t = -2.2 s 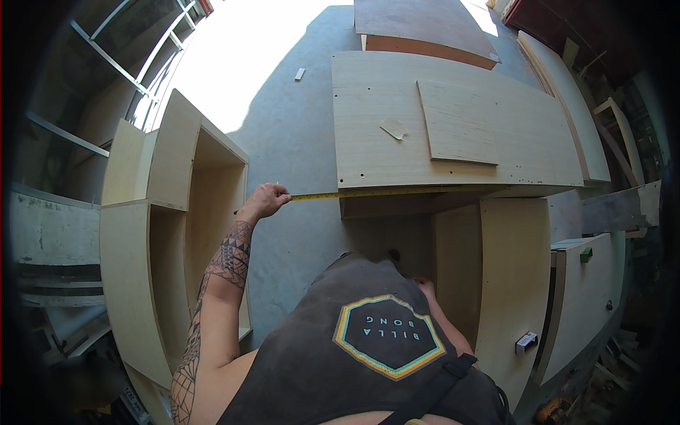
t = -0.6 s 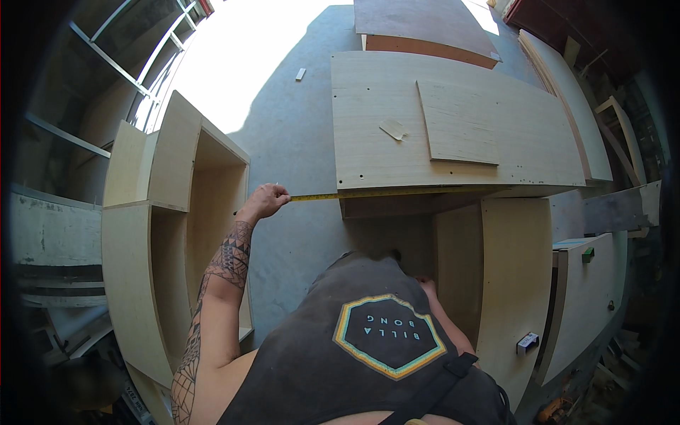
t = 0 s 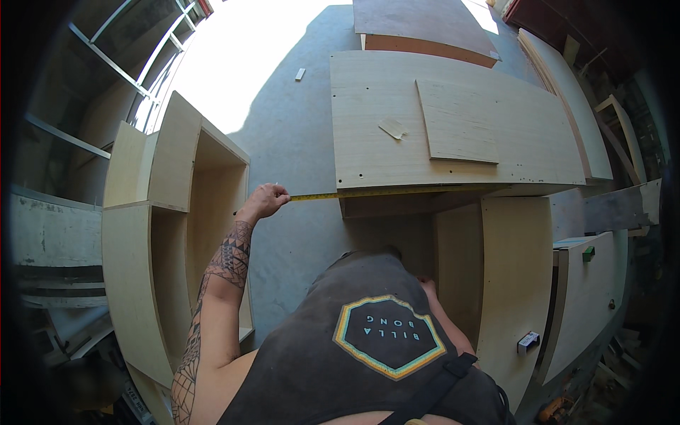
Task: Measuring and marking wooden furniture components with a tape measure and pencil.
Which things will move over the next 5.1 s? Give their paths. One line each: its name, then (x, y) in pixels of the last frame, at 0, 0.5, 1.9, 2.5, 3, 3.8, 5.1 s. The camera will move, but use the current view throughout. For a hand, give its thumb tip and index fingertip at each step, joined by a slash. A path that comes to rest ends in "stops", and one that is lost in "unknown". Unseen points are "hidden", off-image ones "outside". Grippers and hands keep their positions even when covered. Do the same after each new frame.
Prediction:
yellow tape measure: (356, 193) (356, 192) (354, 193) (375, 231) (485, 241) (522, 226) (503, 281)
short yellow pencil: hidden hidden hidden hidden hidden (429, 101) (423, 86)
left hand: (288, 197)/(286, 197) (288, 197)/(286, 197) (287, 198)/(286, 197) (294, 230)/(289, 230) (419, 241)/(409, 235) (441, 101)/(440, 104) (428, 90)/(426, 90)
right hand: (415, 276)/(414, 279) (414, 276)/(414, 277) (413, 278)/(414, 279) (414, 255)/(410, 255) (441, 236)/(426, 228) (516, 226)/(507, 217) (483, 278)/(474, 274)

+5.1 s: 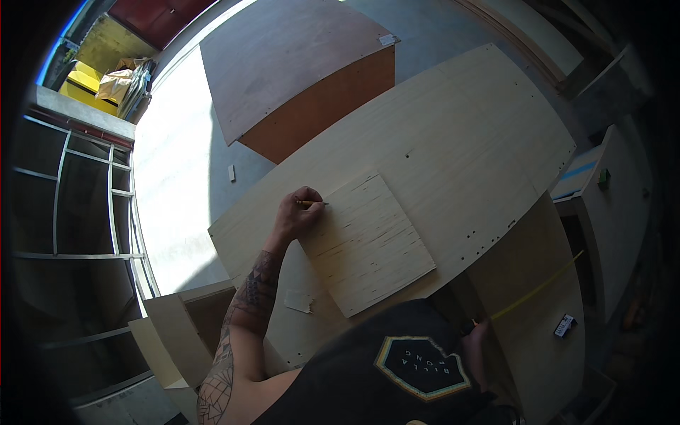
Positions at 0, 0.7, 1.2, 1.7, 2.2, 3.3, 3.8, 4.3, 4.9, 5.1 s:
short yellow pencil: (310, 203) (317, 202) (314, 206) (315, 201) (313, 201) (316, 197) (291, 198) (320, 195) (328, 188) (310, 187)
left hand: (318, 205)/(316, 204) (322, 204)/(320, 203) (321, 204)/(319, 204) (325, 202)/(321, 202) (323, 201)/(319, 202) (326, 199)/(323, 200) (298, 193)/(298, 193) (328, 194)/(325, 193) (339, 188)/(336, 188) (320, 185)/(320, 188)
right hand: (488, 314)/(479, 311) (494, 321)/(484, 317) (492, 317)/(482, 314) (489, 318)/(479, 314) (488, 315)/(478, 311) (487, 315)/(479, 311) (488, 324)/(477, 321) stops

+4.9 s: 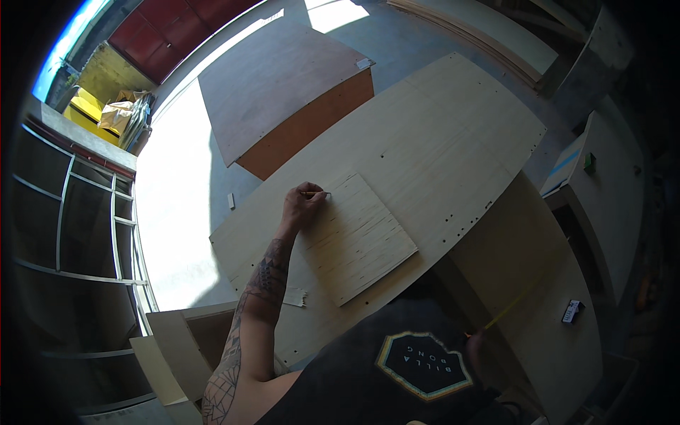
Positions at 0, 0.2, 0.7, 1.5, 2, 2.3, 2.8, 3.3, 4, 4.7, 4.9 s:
yellow tape measure: (508, 308) (507, 303) (486, 320) (510, 322) (479, 333) (485, 351) (491, 405) (489, 415) (496, 402) (480, 324) (472, 297)
short yellow pencil: (313, 193) (297, 194) (284, 223) (274, 212) hidden hidden hidden hidden hidden hidden hidden
left hand: (323, 193)/(320, 194) (306, 191)/(306, 195) (292, 222)/(292, 222) (280, 209)/(281, 210) (354, 232)/(360, 222) (464, 318)/(460, 312) (490, 399)/(486, 399) (510, 393)/(507, 395) (473, 391)/(466, 392) (396, 394)/(394, 392) (400, 395)/(399, 394)
right hand: (484, 325)/(474, 325) (485, 322)/(476, 320) (480, 325)/(470, 324) (491, 336)/(482, 333) (438, 362)/(442, 354) (441, 376)/(444, 363) outside/(437, 420) outside outside (515, 334)/(522, 326) (509, 293)/(516, 281)

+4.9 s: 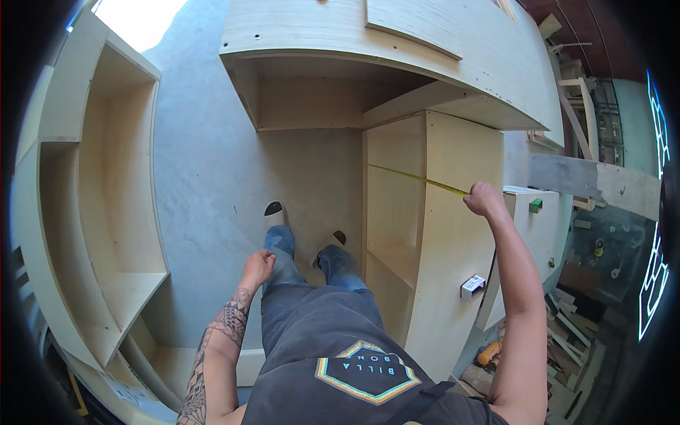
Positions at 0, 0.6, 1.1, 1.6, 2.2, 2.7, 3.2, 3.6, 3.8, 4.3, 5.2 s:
yellow tape measure: (425, 180) (424, 139) (424, 136) (427, 137) (418, 139) (414, 139) (413, 140) (413, 140) (413, 139) (413, 135) (412, 122)
short yellow pencil: hidden (309, 263) (308, 270) (302, 273) (284, 312) hidden hidden hidden hidden hidden hidden
left hand: (274, 256)/(272, 256) (312, 265)/(308, 259) (310, 266)/(307, 260) (306, 266)/(305, 260) (288, 305)/(288, 302) (279, 310)/(280, 309) (279, 307)/(279, 305) stops
right hand: (467, 198)/(476, 195) (478, 136)/(487, 135) (484, 135)/(487, 130) (498, 137)/(497, 129) (466, 141)/(466, 134) (453, 143)/(451, 135) (452, 143)/(450, 135) (452, 142)/(449, 136) (450, 139)/(448, 133) (453, 134)/(452, 128) (454, 119)/(452, 114)

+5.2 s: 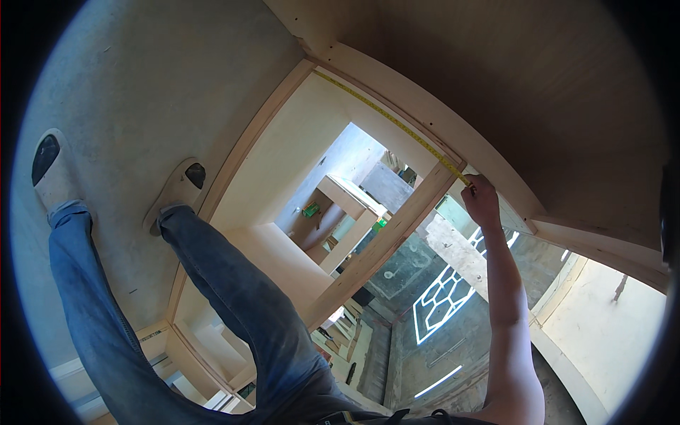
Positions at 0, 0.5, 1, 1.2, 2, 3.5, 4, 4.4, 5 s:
yellow tape measure: (402, 124) (401, 121) (403, 121) (402, 121) (402, 120) (403, 120) (403, 120) (392, 132) (356, 271)
left hand: outside outside outside outside outside outside outside (154, 417)/(144, 401) (129, 389)/(115, 364)
right hand: (466, 189)/(465, 179) (466, 187)/(464, 176) (465, 185)/(466, 174) (465, 184)/(465, 173) (466, 184)/(466, 173) (467, 183)/(466, 171) (465, 183)/(464, 171) (456, 203)/(454, 191) (386, 310)/(377, 295)

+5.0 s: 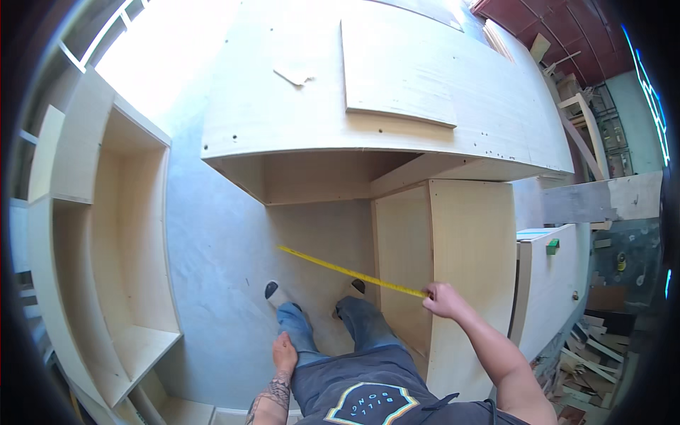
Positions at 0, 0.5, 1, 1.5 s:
yellow tape measure: (361, 276) (394, 305) hidden hidden
short yellow pencil: (295, 309) (310, 212) (317, 48) (334, 40)
left hand: (285, 334)/(287, 337) (324, 206)/(317, 204) (322, 53)/(317, 53) (340, 43)/(336, 42)
right hand: (426, 302)/(425, 295) (417, 339)/(422, 331) (406, 342)/(411, 338) (416, 318)/(414, 312)

